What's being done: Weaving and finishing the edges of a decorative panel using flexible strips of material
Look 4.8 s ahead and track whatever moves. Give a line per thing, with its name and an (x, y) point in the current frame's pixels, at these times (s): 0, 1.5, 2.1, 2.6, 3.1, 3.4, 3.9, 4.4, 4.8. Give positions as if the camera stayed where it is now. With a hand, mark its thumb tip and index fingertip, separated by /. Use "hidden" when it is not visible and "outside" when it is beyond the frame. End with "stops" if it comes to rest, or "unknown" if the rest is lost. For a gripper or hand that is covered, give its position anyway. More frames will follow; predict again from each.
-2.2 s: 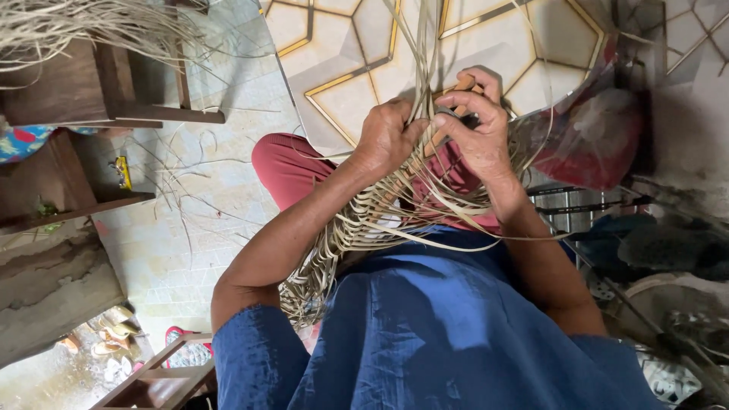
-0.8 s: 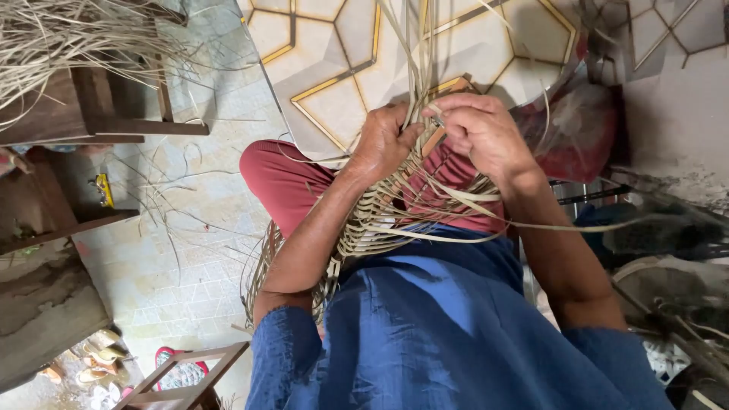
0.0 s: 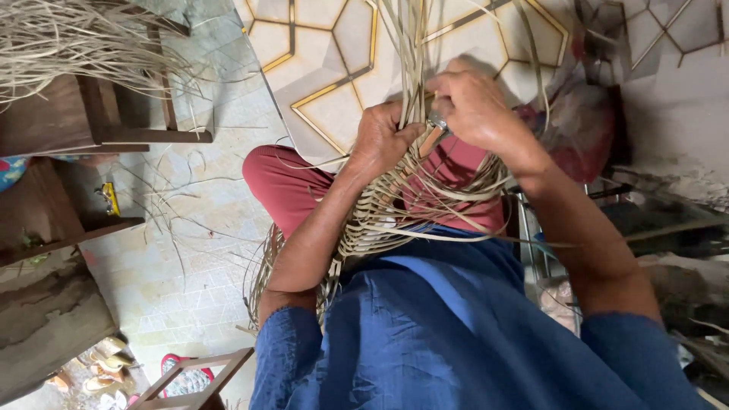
left hand: (418, 131)/(403, 135) (433, 122)/(414, 120) (411, 119)/(400, 139) (405, 134)/(404, 136) (408, 135)/(400, 141) (408, 137)/(408, 139) (404, 134)/(407, 139) (407, 132)/(410, 136) (415, 139)/(407, 143)
right hand: (442, 97)/(430, 90) (642, 101)/(702, 94) (442, 116)/(445, 97) (417, 128)/(418, 122) (407, 122)/(410, 118) (410, 126)/(412, 125) (423, 146)/(429, 145) (423, 160)/(424, 159) (491, 164)/(425, 113)

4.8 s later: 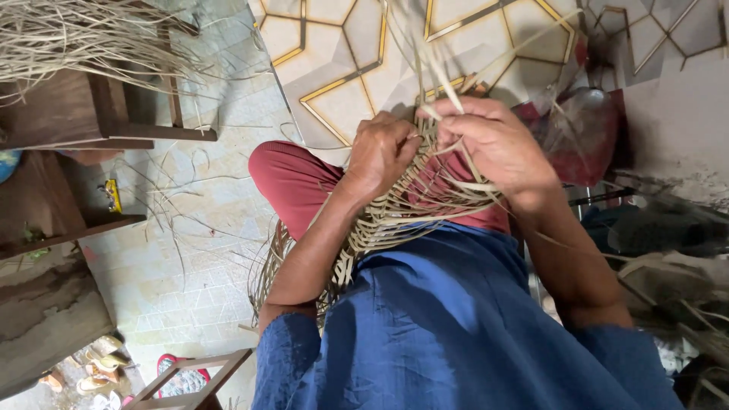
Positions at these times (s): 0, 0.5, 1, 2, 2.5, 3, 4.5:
left hand: (420, 140)/(411, 144) (414, 130)/(407, 146) (423, 128)/(411, 142) (425, 129)/(413, 140) (426, 137)/(413, 141) (424, 125)/(414, 141) (428, 128)/(419, 132)
right hand: (498, 161)/(433, 112) (421, 153)/(423, 142) (432, 156)/(428, 155) (443, 146)/(435, 138) (445, 141)/(437, 138) (417, 154)/(419, 141) (441, 111)/(448, 107)

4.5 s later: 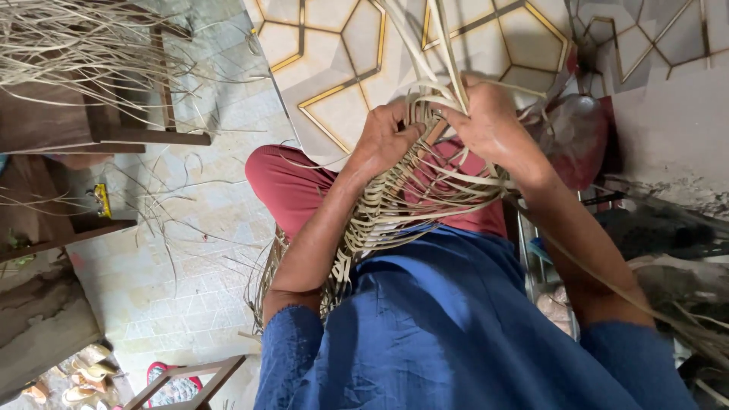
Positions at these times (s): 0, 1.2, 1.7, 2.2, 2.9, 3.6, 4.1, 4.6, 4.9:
woven straw panel on wooden rods: (376, 208) (378, 208) (380, 207) (386, 205) (378, 197) (382, 200) (382, 196) stops
left hand: (425, 128)/(417, 132) (419, 130)/(424, 117) (418, 127)/(420, 117) (429, 121)/(429, 97) (347, 19)/(349, 0) (439, 113)/(436, 100) (430, 91)/(425, 100) (433, 88)/(433, 87) (439, 81)/(432, 83)
right hand: (438, 111)/(444, 107) (426, 101)/(438, 103) (669, 79)/(665, 42) unknown

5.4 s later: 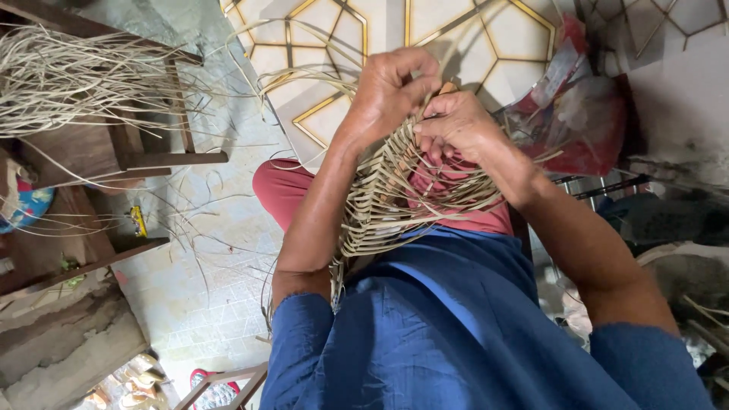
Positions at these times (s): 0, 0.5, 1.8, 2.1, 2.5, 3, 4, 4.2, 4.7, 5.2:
woven straw panel on wooden rods: (374, 204) (368, 206) (365, 221) (363, 222) (365, 213) (364, 208) (374, 210) stops
left hand: (437, 87)/(435, 89) (406, 123)/(402, 117) (408, 135)/(411, 137) (404, 138)/(405, 136) (358, 146)/(367, 129) (299, 125)/(259, 114) (405, 120)/(387, 133) (406, 122)/(388, 133) (411, 124)/(393, 136) (410, 131)/(412, 131)
right hand: (418, 128)/(418, 127) (425, 124)/(423, 115) (420, 116)/(424, 116) (422, 116)/(423, 119) (419, 115)/(420, 118) (418, 115)/(421, 114) (415, 142)/(420, 142) (415, 143)/(420, 141) (429, 116)/(416, 105) (483, 4)/(490, 25)

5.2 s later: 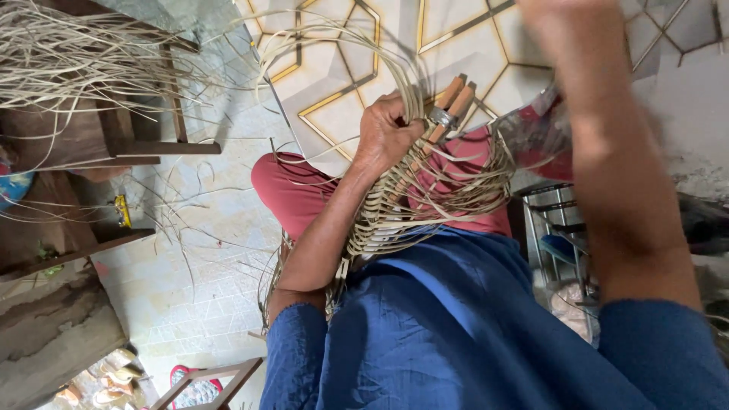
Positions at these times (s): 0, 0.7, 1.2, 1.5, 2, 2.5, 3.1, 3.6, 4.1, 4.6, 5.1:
left hand: (416, 126)/(418, 126) (410, 131)/(400, 135) (399, 128)/(393, 128) (402, 135)/(395, 142) (399, 126)/(401, 134) (403, 124)/(404, 130) (406, 127)/(400, 137) (406, 121)/(398, 135) (411, 120)/(403, 129) (411, 126)/(398, 135) (409, 118)/(401, 135)
right hand: outside/(505, 21) (424, 115)/(411, 106) (398, 115)/(403, 108) (402, 112)/(404, 110) (417, 135)/(420, 139) (424, 130)/(422, 126) (415, 112)/(413, 96) (433, 122)/(429, 124) (428, 117)/(420, 105) (424, 106)/(425, 105) (423, 138)/(422, 138)

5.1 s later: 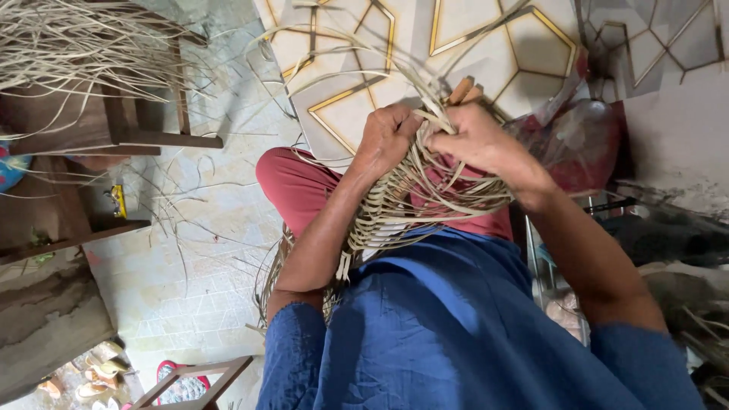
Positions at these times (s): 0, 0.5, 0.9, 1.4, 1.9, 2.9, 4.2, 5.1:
left hand: (419, 122)/(410, 138) (428, 126)/(421, 128) (432, 123)/(431, 110) (440, 112)/(440, 106) (321, 11)/outside (435, 56)/(411, 75) (416, 110)/(418, 110) (437, 133)/(439, 128)
right hand: (432, 142)/(431, 143) (637, 55)/(634, 88) (446, 152)/(443, 149) (432, 131)/(435, 103) (432, 132)/(431, 88) (436, 128)/(435, 94) (439, 117)/(433, 99) (440, 108)/(438, 85)

